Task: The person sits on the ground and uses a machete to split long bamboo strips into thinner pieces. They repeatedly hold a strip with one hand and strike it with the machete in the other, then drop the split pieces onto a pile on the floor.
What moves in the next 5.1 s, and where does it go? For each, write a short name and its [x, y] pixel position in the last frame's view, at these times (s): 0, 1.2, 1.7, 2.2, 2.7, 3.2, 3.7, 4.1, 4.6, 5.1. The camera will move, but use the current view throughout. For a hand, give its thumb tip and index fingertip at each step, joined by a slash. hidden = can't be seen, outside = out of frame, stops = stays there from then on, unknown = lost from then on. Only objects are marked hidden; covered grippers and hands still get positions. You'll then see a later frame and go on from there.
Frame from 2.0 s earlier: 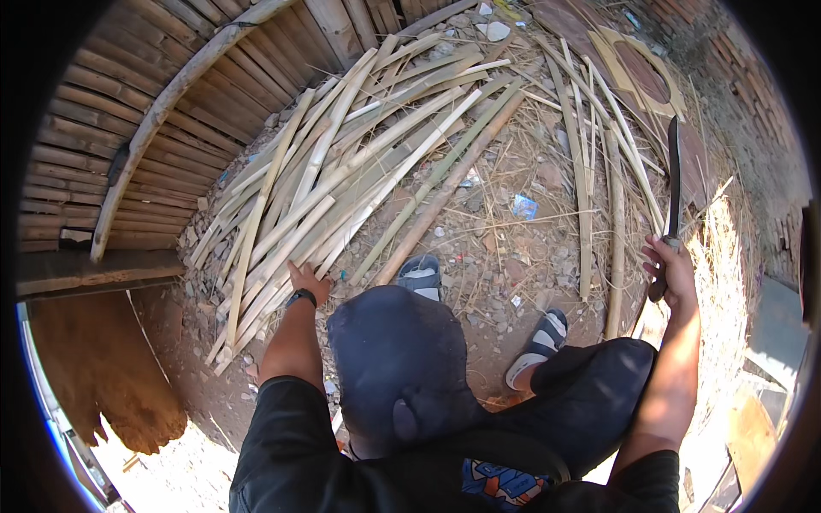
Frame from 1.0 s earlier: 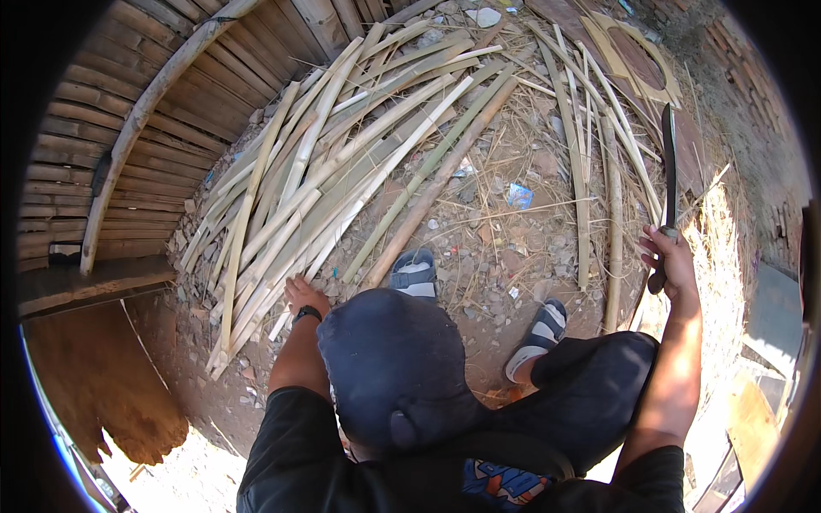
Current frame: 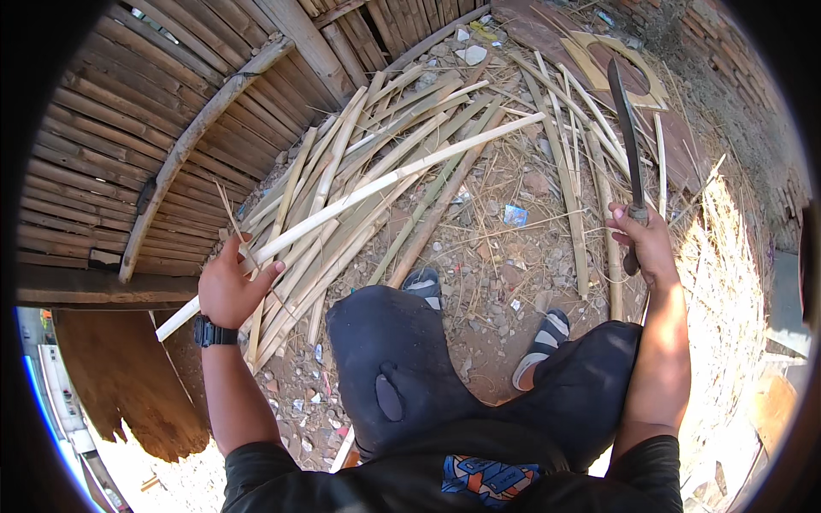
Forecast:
machete with wooden handle: [634, 167] [558, 153] [531, 108] [572, 106] [479, 194] [468, 188] [482, 195] [444, 176] [419, 181] [422, 184]
long pale bamboo strip: [353, 199] [474, 186] [466, 138] [423, 171] [429, 166] [419, 174] [418, 178] [412, 177] [394, 171] [396, 172]
left hand: [276, 266]/[245, 241] [481, 173]/[506, 88] unknown
right hand: [618, 211]/[617, 207] [574, 246]/[578, 226] [539, 215]/[547, 197] [565, 187]/[575, 178] [474, 267]/[487, 250] [490, 265]/[500, 225] [482, 265]/[488, 251] [456, 266]/[464, 238] [430, 271]/[438, 243] [440, 259]/[452, 225]

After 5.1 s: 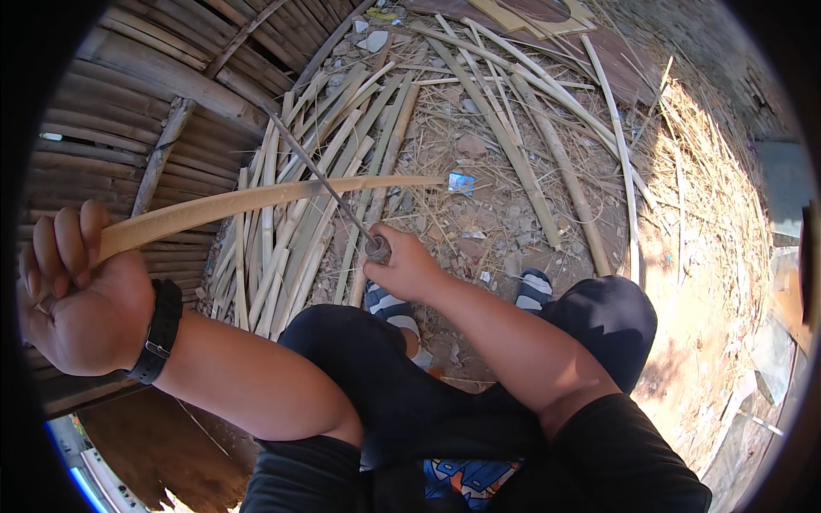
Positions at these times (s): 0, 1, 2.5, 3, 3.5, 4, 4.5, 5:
machete with wooden handle: [332, 192] [421, 203] [359, 194] [356, 189] [303, 206] [342, 188] [347, 204] [392, 201]
long pale bamboo strip: [305, 190] [307, 199] [308, 196] [310, 196] [310, 203] [315, 203] [312, 221] [309, 209]
right hand: [373, 260]/[376, 221] [417, 248]/[417, 238] [381, 265]/[389, 238] [369, 263]/[379, 239] [351, 281]/[350, 243] [374, 257]/[377, 227] [377, 269]/[381, 246] [400, 262]/[408, 244]

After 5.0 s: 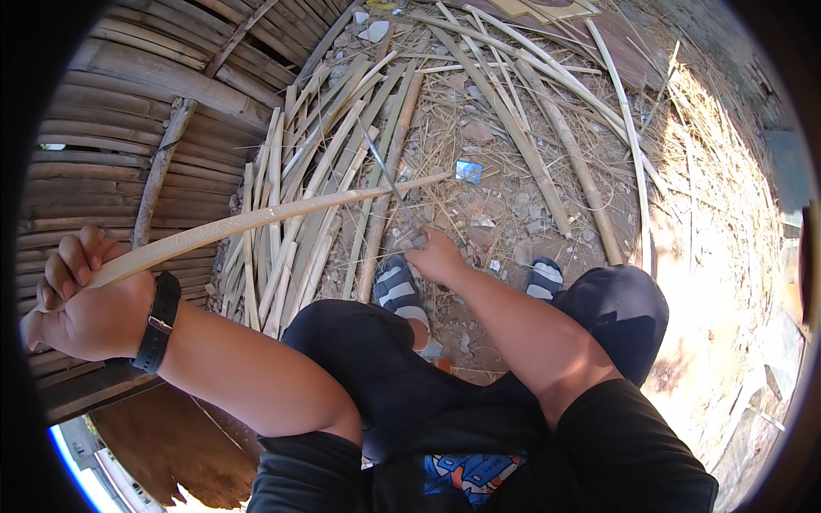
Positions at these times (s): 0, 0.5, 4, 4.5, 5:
machete with wooden handle: [395, 192] [416, 200] [386, 196] [400, 202] [431, 209]
right hand: [405, 254]/[413, 235] [415, 252]/[423, 245] [403, 257]/[409, 244] [414, 254]/[421, 242] [418, 255]/[427, 250]

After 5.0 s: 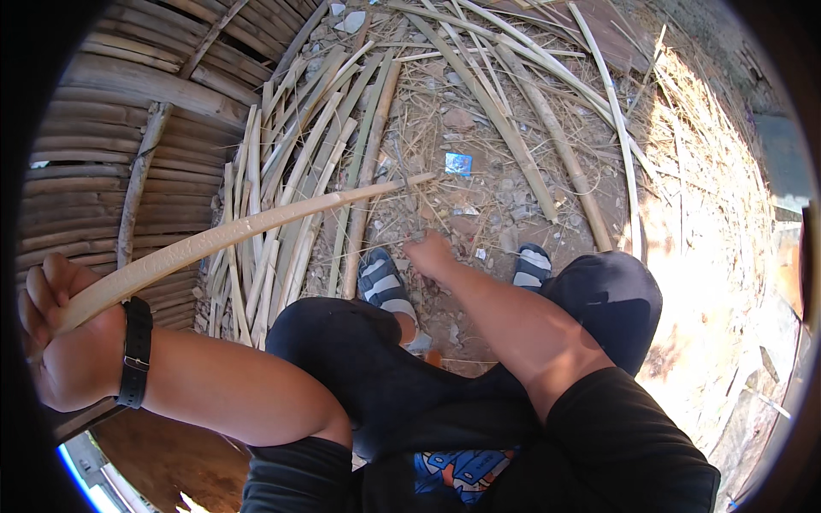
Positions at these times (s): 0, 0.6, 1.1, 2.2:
machete with wooden handle: [413, 199] [363, 188] [353, 183] [399, 198]
long pale bamboo strip: hidden [289, 207] [290, 206] [290, 227]
right hand: [401, 246]/[411, 241] [379, 251]/[386, 235] [378, 245]/[382, 227] [398, 244]/[398, 236]

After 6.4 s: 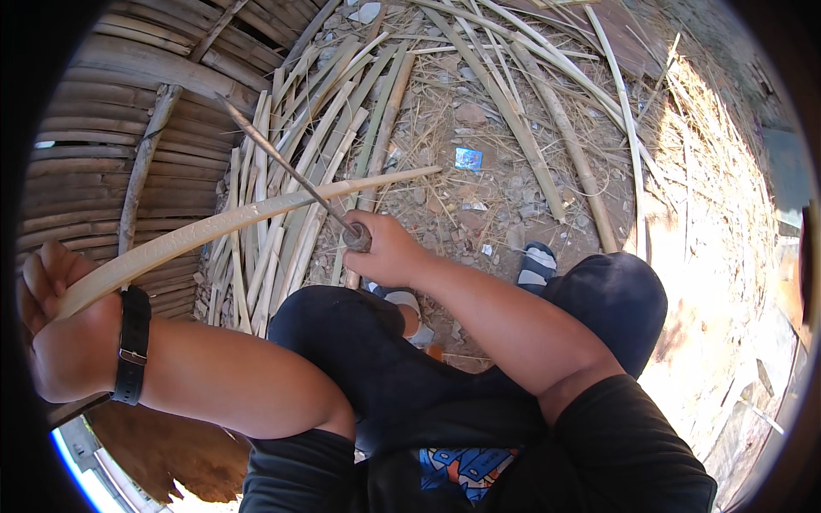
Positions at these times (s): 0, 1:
machete with wooden handle: [309, 187] [331, 170]
right hand: [354, 251]/[353, 216] [370, 235]/[374, 200]

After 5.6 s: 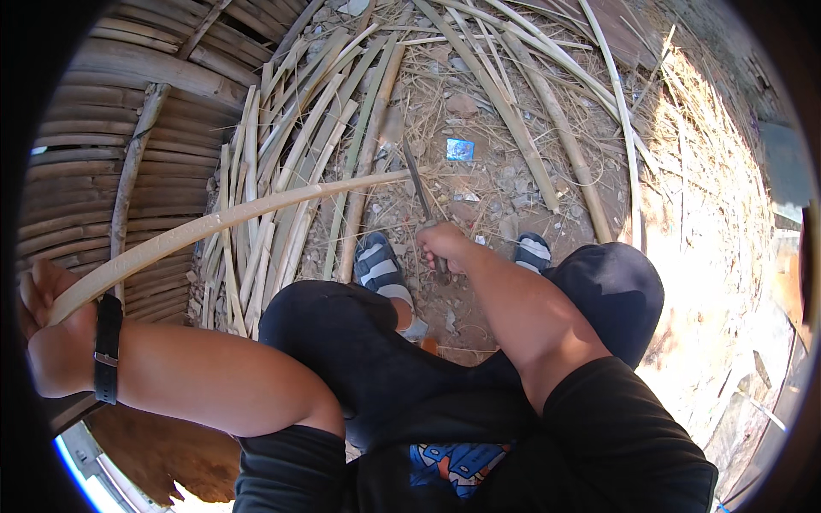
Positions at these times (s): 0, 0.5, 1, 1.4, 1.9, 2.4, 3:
machete with wooden handle: [423, 203] [430, 206] [374, 117] [526, 10] [572, 24] [492, 18] [446, 64]
long pale bamboo strip: hidden [270, 206] [278, 173] [299, 108] [455, 55] [402, 108] [334, 99]
right hand: [411, 238]/[414, 239] [419, 241]/[420, 242] [376, 188]/[381, 175] [463, 75]/[470, 71] [520, 45]/[523, 45] [463, 85]/[460, 75] [507, 122]/[519, 103]

